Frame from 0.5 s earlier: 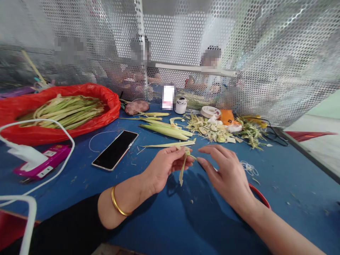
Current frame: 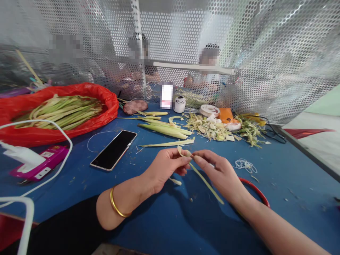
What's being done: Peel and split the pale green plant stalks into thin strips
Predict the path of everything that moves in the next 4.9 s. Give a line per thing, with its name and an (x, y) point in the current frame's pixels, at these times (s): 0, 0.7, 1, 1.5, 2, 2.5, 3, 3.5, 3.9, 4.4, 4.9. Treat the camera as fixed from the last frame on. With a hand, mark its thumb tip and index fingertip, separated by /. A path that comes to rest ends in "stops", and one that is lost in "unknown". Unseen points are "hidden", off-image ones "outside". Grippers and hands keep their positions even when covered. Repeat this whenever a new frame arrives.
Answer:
pale green plant strip: (189, 159) (193, 170) (196, 176) (195, 179) (195, 181) (189, 161) (192, 163) (193, 163) (189, 159) (189, 155) (190, 158)
left hand: (194, 158)/(192, 160) (204, 176)/(197, 179) (199, 177)/(195, 182) (201, 178)/(193, 187) (203, 181)/(198, 190) (197, 158)/(195, 163) (197, 158)/(197, 170) (198, 165)/(197, 171) (195, 158)/(193, 161) (194, 157)/(196, 153) (195, 160)/(199, 161)
right hand: (194, 158)/(191, 163) (196, 155)/(195, 152) (193, 167)/(183, 166) (195, 163)/(193, 171) (198, 159)/(192, 162) (191, 167)/(198, 178) (195, 156)/(192, 163) (195, 155)/(195, 163) (196, 164)/(198, 173) (196, 158)/(198, 161) (184, 168)/(180, 168)

